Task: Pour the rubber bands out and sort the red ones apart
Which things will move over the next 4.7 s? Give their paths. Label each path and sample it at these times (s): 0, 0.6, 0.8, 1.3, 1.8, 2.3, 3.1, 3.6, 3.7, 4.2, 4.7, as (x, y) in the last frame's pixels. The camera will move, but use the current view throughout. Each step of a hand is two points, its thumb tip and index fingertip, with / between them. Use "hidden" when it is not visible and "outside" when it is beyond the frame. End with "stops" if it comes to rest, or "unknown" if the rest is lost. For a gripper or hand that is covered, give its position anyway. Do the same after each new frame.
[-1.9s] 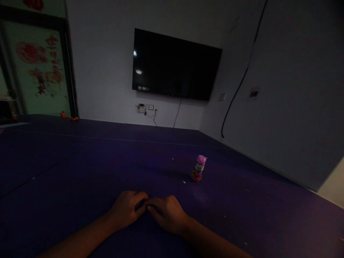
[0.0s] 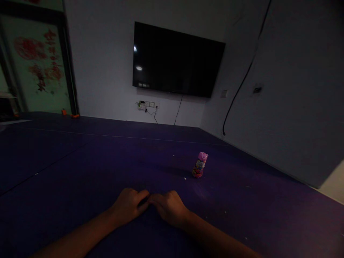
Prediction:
clear plastic rubber band bottle: (199, 168) (199, 168) (199, 168) (199, 168) (182, 163) (151, 185) stops
pink bottle cap with loop: (203, 156) (203, 156) (203, 156) (203, 156) (190, 161) (162, 185) (160, 184) (160, 185) (160, 185) (160, 182) (161, 185)
left hand: (150, 202)/(147, 201) (151, 202)/(147, 201) (150, 200)/(149, 199) (149, 192)/(150, 190) (147, 188)/(147, 185) (146, 189)/(151, 178) (144, 189)/(150, 179) (142, 189)/(150, 179) (143, 190)/(150, 179) stops
right hand: (153, 202)/(148, 202) (153, 202)/(149, 203) (152, 201)/(148, 203) (196, 158)/(208, 148) (186, 161)/(193, 153) (158, 185)/(158, 179) (159, 182)/(154, 184) (159, 183)/(154, 185) (158, 183)/(153, 185) (156, 190)/(157, 176) (157, 189)/(157, 174)

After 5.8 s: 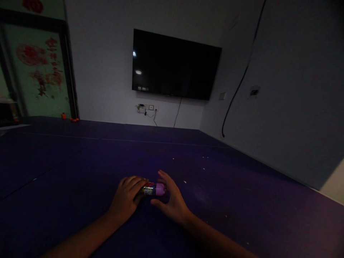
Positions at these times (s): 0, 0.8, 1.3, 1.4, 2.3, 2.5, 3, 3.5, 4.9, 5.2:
clear plastic rubber band bottle: (148, 188) (142, 180) (140, 178) (140, 177) (140, 170) (144, 171) (145, 163) (145, 163) (140, 162) (140, 162)
pink bottle cap with loop: (161, 189) (180, 172) (183, 175) (183, 175) (188, 179) stops
left hand: (143, 191)/(149, 183) (138, 186)/(140, 175) (136, 184)/(137, 174) (136, 183)/(136, 174) (132, 175)/(139, 167) (134, 174)/(144, 166) (139, 171)/(149, 161) (151, 170)/(150, 166) (145, 165)/(144, 164) (146, 165)/(145, 164)
right hand: (153, 200)/(157, 177) (178, 173)/(177, 164) (182, 176)/(183, 166) (181, 175)/(181, 166) (152, 179)/(148, 171) (155, 169)/(152, 163) (148, 178)/(146, 168) (152, 173)/(151, 167) (156, 172)/(152, 164) (158, 177)/(149, 174)

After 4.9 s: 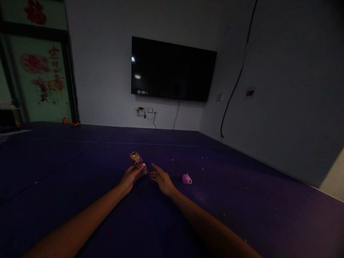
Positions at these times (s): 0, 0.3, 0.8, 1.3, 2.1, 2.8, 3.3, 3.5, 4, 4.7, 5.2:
bunch of colorful rubber bands: (146, 174) (150, 178) (147, 181) stops
right hand: (155, 173)/(150, 165) (157, 178)/(148, 175) (152, 186)/(145, 168) (150, 185)/(145, 173) (153, 179)/(147, 178) (155, 181)/(149, 184) (156, 181)/(147, 183) (155, 183)/(146, 185) (154, 185)/(146, 169) (151, 185)/(145, 171) (151, 184)/(145, 174)

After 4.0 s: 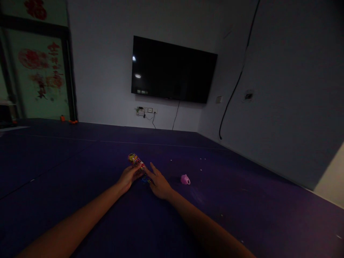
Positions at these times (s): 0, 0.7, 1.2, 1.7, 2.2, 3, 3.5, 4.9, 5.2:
right hand: (152, 184)/(144, 168) (149, 185)/(143, 171) (150, 183)/(143, 174) (150, 181)/(144, 176) (147, 183)/(143, 169) (146, 184)/(143, 174) (153, 170)/(151, 182) (142, 186)/(142, 173) (143, 185)/(143, 176)

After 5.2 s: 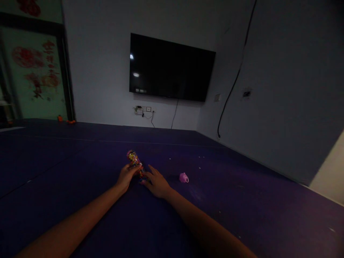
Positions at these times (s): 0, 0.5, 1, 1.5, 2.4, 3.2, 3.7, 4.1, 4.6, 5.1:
right hand: (142, 184)/(141, 175) (145, 176)/(143, 183) (144, 178)/(142, 184) (140, 186)/(138, 186) (143, 179)/(141, 170) (139, 187)/(141, 170) (140, 184)/(140, 175) (148, 171)/(146, 178) (146, 175)/(143, 174) (140, 186)/(141, 167)

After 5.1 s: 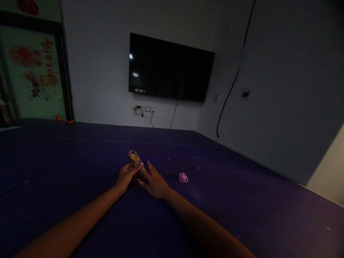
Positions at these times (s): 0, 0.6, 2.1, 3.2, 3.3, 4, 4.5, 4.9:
right hand: (139, 186)/(141, 167) (139, 184)/(140, 170) (147, 172)/(144, 174) (140, 185)/(140, 168) (140, 184)/(140, 169) (146, 173)/(143, 175) (146, 172)/(144, 174) (140, 184)/(140, 167)

